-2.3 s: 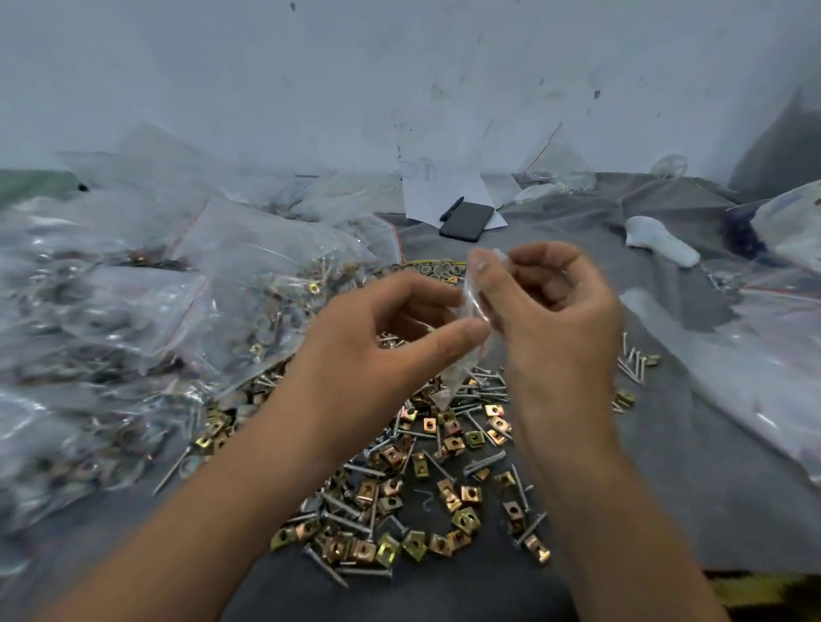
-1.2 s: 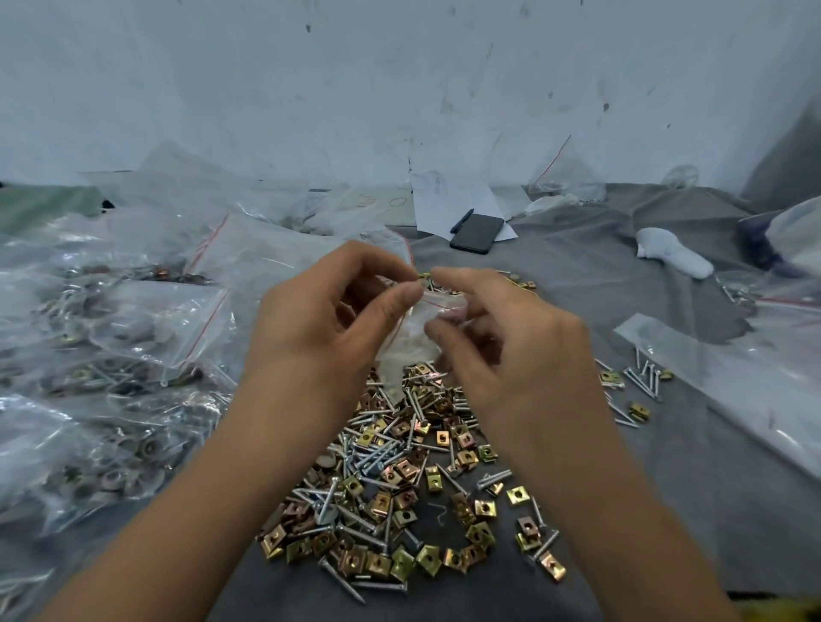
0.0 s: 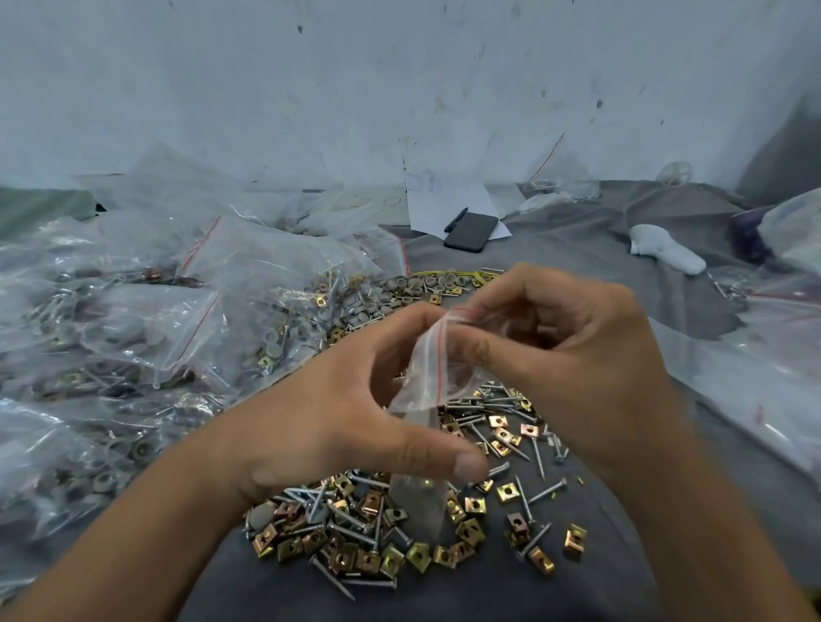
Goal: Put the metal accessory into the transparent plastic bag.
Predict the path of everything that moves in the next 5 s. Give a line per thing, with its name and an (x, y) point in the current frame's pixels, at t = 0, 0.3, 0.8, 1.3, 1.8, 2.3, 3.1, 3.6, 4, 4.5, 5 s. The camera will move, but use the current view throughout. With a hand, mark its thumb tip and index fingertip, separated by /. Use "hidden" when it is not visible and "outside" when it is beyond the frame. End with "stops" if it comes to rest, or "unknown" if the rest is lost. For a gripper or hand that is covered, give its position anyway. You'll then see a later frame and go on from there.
small clear zip bag with red stripe: (430, 404) (428, 409) (432, 387) (434, 383) (399, 358) (386, 346) (410, 361) (388, 367) (387, 362) (381, 358) (379, 351)
left hand: (468, 457)/(485, 338) (459, 461)/(469, 341) (486, 472)/(472, 318) (492, 461)/(468, 339) (449, 387)/(427, 309) (430, 350)/(401, 295) (459, 421)/(439, 307) (434, 416)/(418, 331) (433, 410)/(414, 326) (425, 408)/(411, 323) (422, 406)/(405, 320)
right hand: (444, 341)/(461, 322) (462, 349)/(459, 303) (454, 331)/(477, 298) (472, 344)/(491, 311) (510, 440)/(506, 429) (484, 434)/(494, 419) (458, 357)/(464, 342) (492, 367)/(511, 380) (490, 470)/(493, 445) (454, 449)/(446, 426) (458, 392)/(455, 371)

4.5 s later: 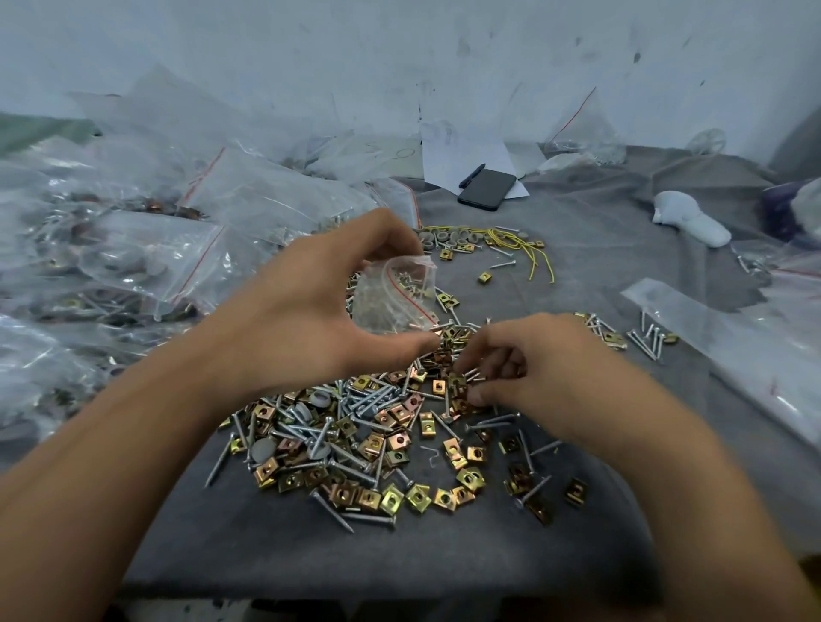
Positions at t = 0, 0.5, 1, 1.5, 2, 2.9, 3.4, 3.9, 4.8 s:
small clear zip bag with red stripe: (393, 296) (391, 289) (401, 300) (405, 318) (389, 302) (399, 246) (392, 244) (388, 291) (466, 264)
brass square clip nut: hidden (471, 312) (488, 280) (421, 297) hidden hidden hidden hidden hidden
left hand: (437, 350)/(426, 263) (434, 348)/(420, 259) (443, 359)/(438, 261) (446, 369)/(446, 283) (435, 349)/(424, 262) (441, 299)/(428, 213) (428, 280)/(422, 197) (439, 264)/(455, 245) (436, 319)/(488, 300)
right hand: (459, 399)/(452, 376) (470, 338)/(469, 317) (508, 288)/(475, 290) (426, 310)/(436, 306) (444, 282)/(425, 287) (443, 296)/(441, 253) (489, 242)/(483, 215) (440, 249)/(446, 232) (549, 135)/(541, 160)

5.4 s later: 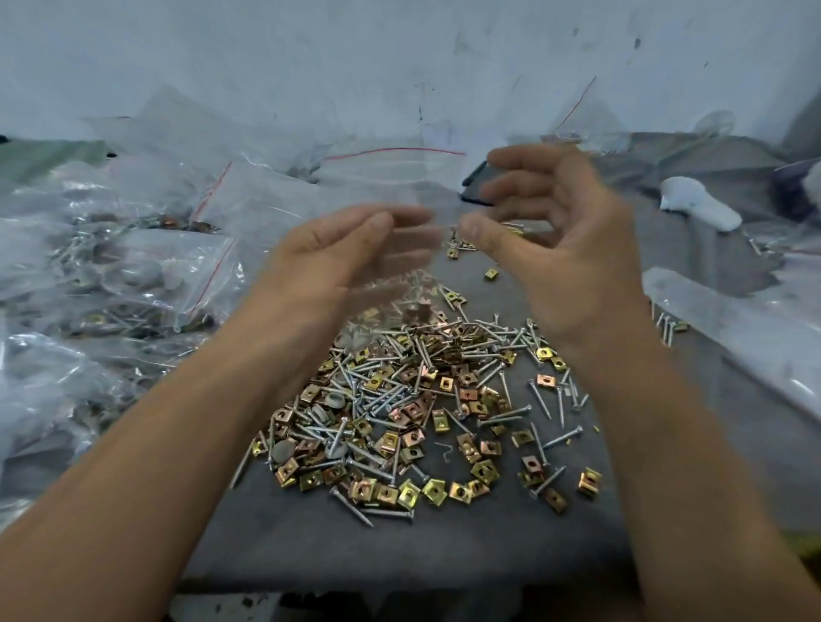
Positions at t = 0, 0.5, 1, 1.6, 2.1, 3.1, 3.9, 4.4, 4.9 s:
small clear zip bag with red stripe: (389, 244) (367, 275) (368, 276) (402, 292) (401, 297) (373, 273) (403, 298) (402, 264) (445, 256)
brass square clip nut: hidden hidden hidden hidden hidden hidden (441, 261) (457, 271) hidden
left hand: (383, 231)/(417, 231) (379, 259)/(372, 260) (391, 278)/(370, 271) (417, 305)/(402, 280) (422, 307)/(407, 284) (396, 263)/(384, 250) (423, 300)/(428, 271) (414, 276)/(418, 265) (422, 307)/(463, 285)
right hand: (464, 226)/(494, 172) (460, 406)/(447, 378) (464, 370)/(467, 358) (485, 281)/(483, 255) (448, 277)/(453, 255) (493, 411)/(494, 395) (450, 270)/(461, 248) (479, 298)/(478, 264) (508, 160)/(497, 176)

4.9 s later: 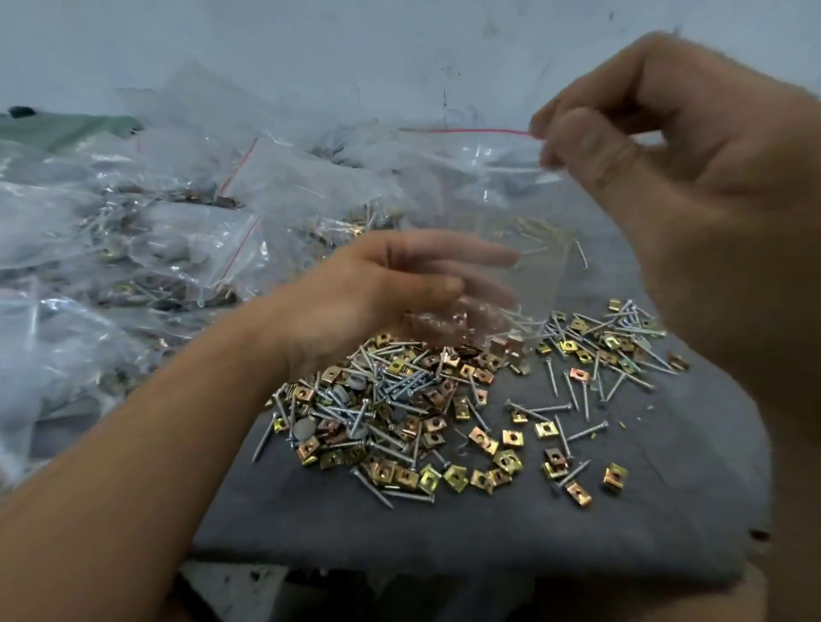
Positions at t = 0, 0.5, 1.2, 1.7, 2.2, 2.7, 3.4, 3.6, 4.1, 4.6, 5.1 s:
small clear zip bag with red stripe: (481, 237) (462, 267) (405, 247) (405, 245) (398, 252) (399, 257) (400, 256) (402, 257) (400, 257) (406, 253) (414, 259)
small bunch of silver screws: hidden hidden hidden hidden (532, 315) (530, 306) (522, 324) (520, 328) (518, 331) (537, 268) (534, 299)
left hand: (451, 291)/(493, 270) (515, 275)/(464, 230) (442, 191)/(416, 181) (438, 190)/(419, 189) (431, 193)/(414, 187) (437, 195)/(415, 188) (437, 195)/(417, 191) (435, 196)/(417, 191) (432, 196)/(413, 190) (443, 198)/(425, 188) (460, 212)/(440, 189)
right hand: (564, 133)/(547, 152) (472, 198)/(475, 211) (558, 322)/(557, 314) (535, 333)/(525, 321) (540, 318)/(541, 313) (539, 306)/(537, 304) (532, 335)/(523, 316) (527, 325)/(518, 316) (525, 326)/(526, 322) (539, 275)/(540, 280) (539, 303)/(548, 312)

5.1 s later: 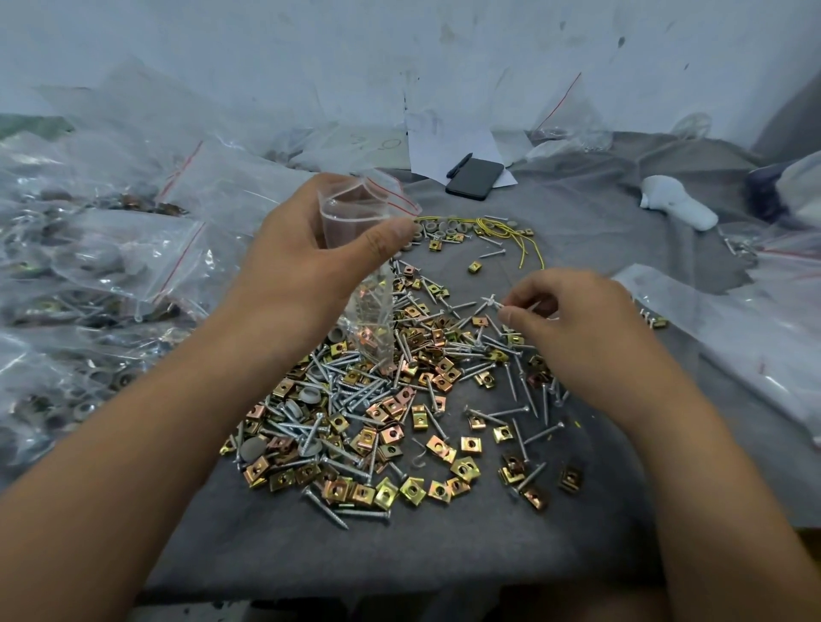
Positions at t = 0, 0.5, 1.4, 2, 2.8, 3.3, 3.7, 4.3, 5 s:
small clear zip bag with red stripe: (364, 265) (362, 268) (412, 269) (413, 277) (400, 268) (402, 268) (396, 265) (409, 270) (392, 258)
small bunch of silver screws: (491, 303) (468, 330) (448, 249) hidden hidden hidden hidden hidden hidden
left hand: (407, 217)/(389, 194) (404, 216)/(389, 200) (464, 303)/(447, 230) (463, 300)/(454, 237) (440, 284)/(434, 238) (442, 283)/(436, 239) (438, 282)/(429, 236) (448, 296)/(440, 241) (430, 278)/(427, 242)
right hand: (496, 306)/(504, 314) (468, 335)/(471, 323) (464, 260)/(463, 248) (441, 249)/(414, 240) (499, 331)/(502, 333) (494, 311)/(502, 319) (492, 310)/(504, 311) (498, 239)/(478, 248) (431, 233)/(421, 212)

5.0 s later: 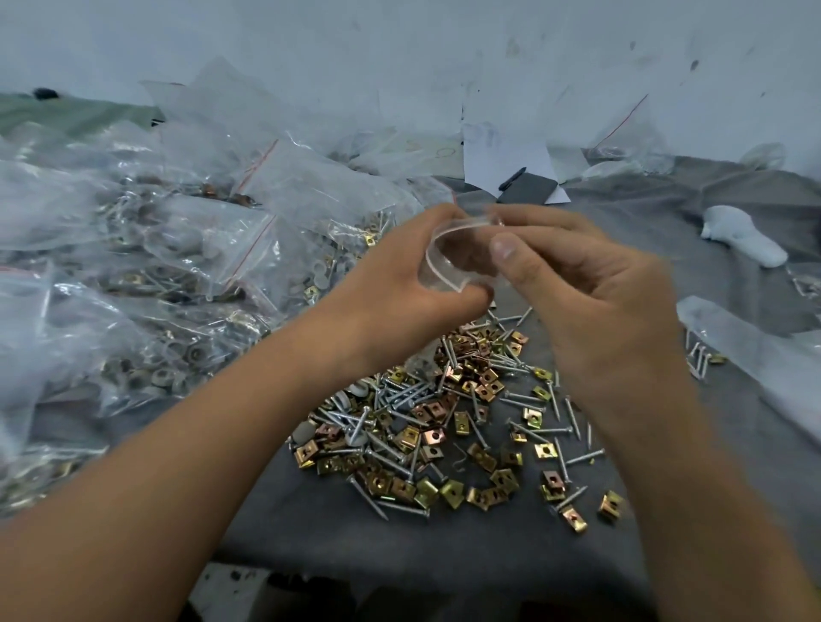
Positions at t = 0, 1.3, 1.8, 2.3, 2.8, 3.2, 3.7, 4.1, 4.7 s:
small clear zip bag with red stripe: (455, 267) (286, 236) (310, 271) (308, 260) (170, 193) (171, 200) (213, 210) (271, 242) (305, 269)
round grey cap: hidden hidden hidden hidden hidden (296, 343) (292, 347) (329, 221) hidden
left hand: (492, 290)/(491, 255) (320, 232)/(307, 216) (322, 309)/(317, 254) (323, 292)/(323, 245) (205, 182)/(176, 159) (204, 184)/(174, 163) (248, 204)/(222, 187) (296, 252)/(286, 223) (325, 291)/(329, 254)
right hand: (499, 247)/(490, 226) (331, 383)/(341, 374) (367, 266)/(368, 233) (301, 238)/(308, 194) (271, 368)/(284, 346) (280, 353)/(293, 335) (285, 353)/(286, 341) (352, 215)/(344, 196) (313, 233)/(312, 224)

